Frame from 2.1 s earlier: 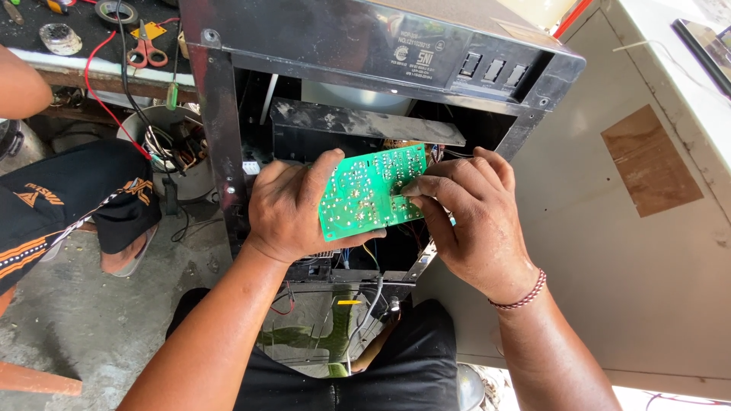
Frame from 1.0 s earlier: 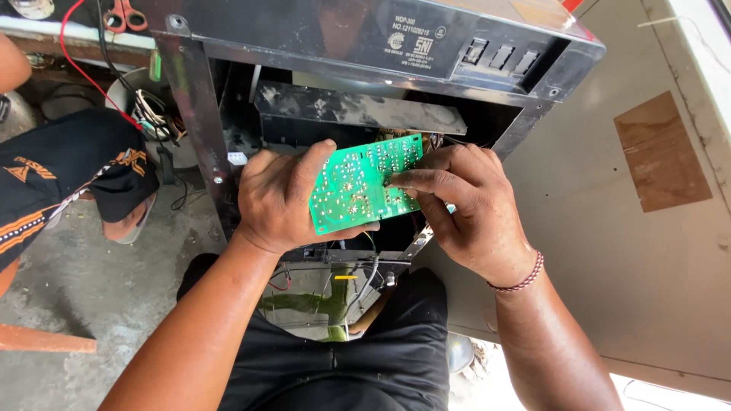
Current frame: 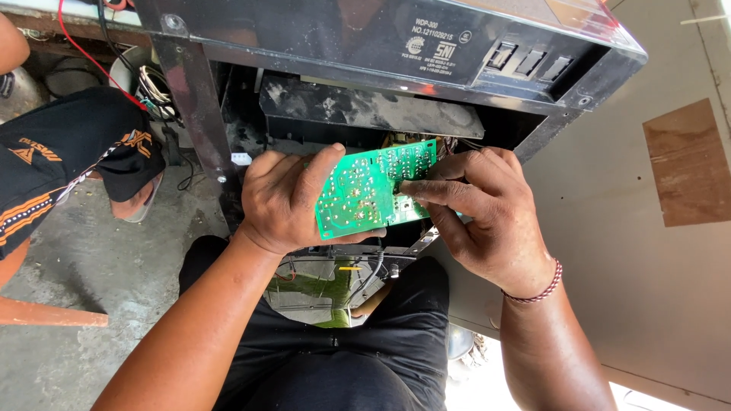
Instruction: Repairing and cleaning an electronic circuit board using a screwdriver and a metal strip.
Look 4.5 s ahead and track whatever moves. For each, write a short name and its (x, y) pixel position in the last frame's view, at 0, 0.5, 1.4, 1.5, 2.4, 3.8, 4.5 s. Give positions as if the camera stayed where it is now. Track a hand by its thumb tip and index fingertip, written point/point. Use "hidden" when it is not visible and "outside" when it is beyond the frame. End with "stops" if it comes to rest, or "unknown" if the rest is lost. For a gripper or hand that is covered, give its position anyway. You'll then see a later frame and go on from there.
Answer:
flat dark metal strip: (412, 196) (412, 197) (411, 197) (412, 199) (425, 191) (417, 230) (410, 233)
right hand: (430, 190)/(405, 192) (431, 190)/(407, 192) (431, 189)/(405, 193) (429, 190)/(405, 195) (440, 188)/(426, 186) (418, 234)/(427, 227) (407, 239)/(423, 230)

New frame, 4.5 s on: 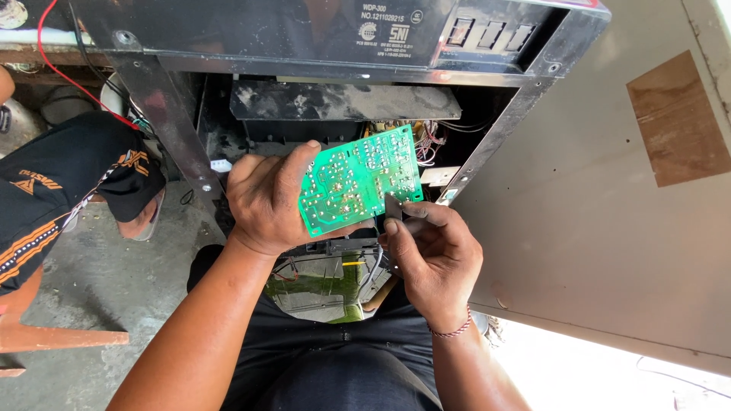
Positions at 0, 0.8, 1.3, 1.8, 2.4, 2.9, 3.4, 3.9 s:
flat dark metal strip: (394, 219) (392, 231) (387, 232) (389, 230) (392, 221) (398, 223) (412, 198) (395, 199)
right hand: (392, 225)/(407, 215) (393, 226)/(409, 215) (387, 230)/(404, 220) (388, 228)/(405, 219) (387, 226)/(403, 215) (398, 228)/(409, 211) (421, 199)/(407, 198) (411, 192)/(394, 196)

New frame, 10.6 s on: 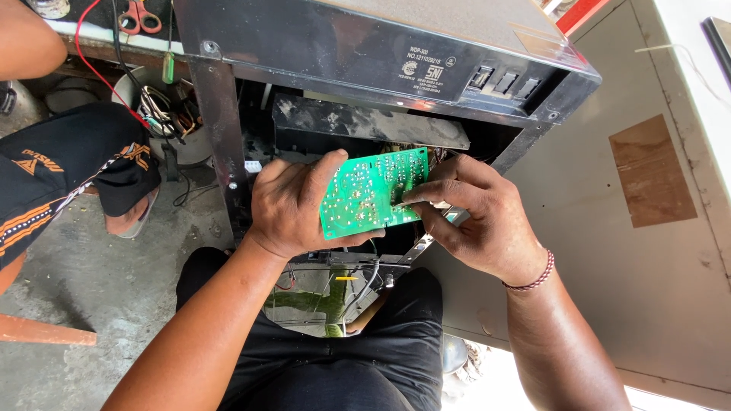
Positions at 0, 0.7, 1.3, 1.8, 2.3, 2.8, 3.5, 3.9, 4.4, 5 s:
flat dark metal strip: (411, 204) (414, 205) (422, 203) (448, 229) (406, 235) (397, 224) (395, 224) (396, 224) (392, 226) (393, 220)
right hand: (424, 204)/(407, 202) (424, 205)/(406, 202) (419, 204)/(415, 195) (440, 232)/(444, 226) (405, 250)/(418, 236) (395, 239)/(404, 222) (397, 239)/(402, 222) (400, 239)/(402, 223) (401, 236)/(402, 222) (399, 233)/(401, 216)

